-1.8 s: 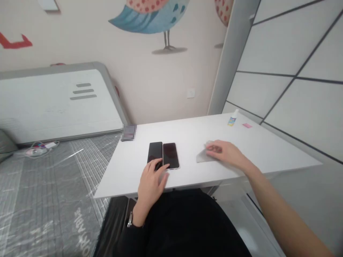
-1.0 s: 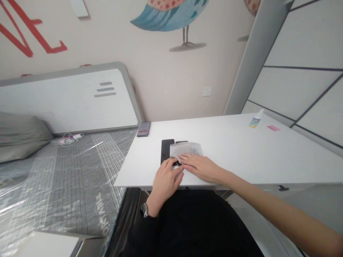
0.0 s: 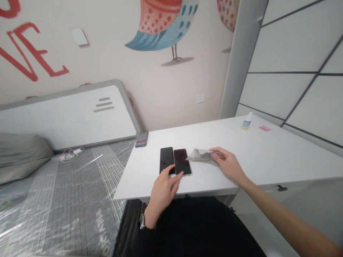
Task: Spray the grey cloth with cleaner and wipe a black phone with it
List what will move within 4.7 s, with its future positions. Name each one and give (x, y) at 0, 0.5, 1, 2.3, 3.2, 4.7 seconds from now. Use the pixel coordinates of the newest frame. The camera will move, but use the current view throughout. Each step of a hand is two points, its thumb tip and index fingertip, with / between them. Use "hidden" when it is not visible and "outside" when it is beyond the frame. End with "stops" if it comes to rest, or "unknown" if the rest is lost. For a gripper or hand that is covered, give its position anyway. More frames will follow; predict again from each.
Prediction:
grey cloth: (202, 156) (201, 182) (196, 176) (206, 162) stops
small spray bottle: (247, 121) (247, 121) (247, 121) (247, 121) (247, 121) (220, 157)
left hand: (177, 181)/(183, 174) (199, 171)/(198, 171) (191, 162)/(186, 173) (202, 168)/(200, 155) (177, 158)/(174, 148) (168, 146)/(165, 141)
right hand: (211, 153)/(206, 153) (200, 168)/(198, 168) (211, 165)/(214, 166) (209, 161)/(204, 148) (189, 165)/(188, 151) (212, 151)/(204, 142)

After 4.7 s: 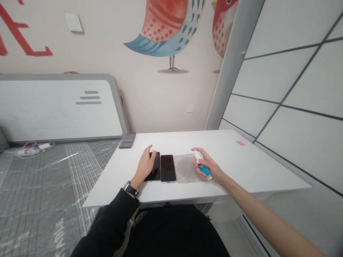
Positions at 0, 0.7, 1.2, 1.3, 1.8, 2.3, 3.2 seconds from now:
black phone: (154, 166) (154, 166) (154, 166) (154, 166) (154, 166) (152, 166) (148, 161)
small spray bottle: (203, 166) hidden hidden hidden (236, 139) (235, 140) (233, 141)
left hand: (155, 151)/(153, 145) (156, 152)/(155, 147) (157, 153)/(157, 148) (157, 153)/(157, 149) (158, 156)/(160, 152) (155, 158)/(148, 149) (154, 162)/(146, 148)
right hand: (196, 160)/(190, 151) (198, 161)/(191, 156) (199, 162)/(193, 158) (200, 161)/(195, 157) (227, 138)/(231, 134) unknown

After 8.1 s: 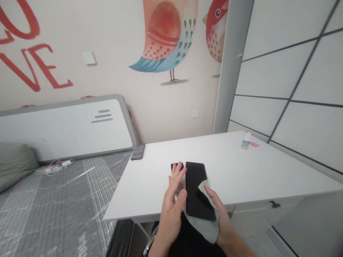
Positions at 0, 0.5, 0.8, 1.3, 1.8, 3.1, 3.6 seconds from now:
grey cloth: (206, 218) (194, 211) (188, 208) (186, 205) (189, 202) (185, 189) (197, 190)
black phone: (198, 191) (200, 196) (192, 196) (193, 192) (187, 191) (196, 199) hidden
left hand: (184, 187)/(183, 168) (193, 187)/(196, 182) unknown
right hand: (202, 186)/(192, 185) (202, 189)/(191, 187) (195, 189)/(197, 177) (193, 183)/(196, 174) (203, 173)/(200, 165) (195, 193)/(191, 179) (201, 197)/(188, 181)

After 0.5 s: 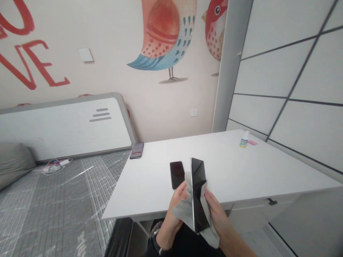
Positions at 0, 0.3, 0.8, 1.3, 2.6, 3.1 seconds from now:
grey cloth: (193, 209) (187, 207) (185, 203) (188, 200) (184, 187) (195, 188)
black phone: (199, 194) (191, 194) (191, 190) (185, 190) (195, 197) hidden
right hand: (200, 187)/(190, 186) (194, 187)/(195, 176) (192, 181)/(194, 172) (202, 172)/(199, 164) (193, 192)/(189, 178) (199, 195)/(186, 180)

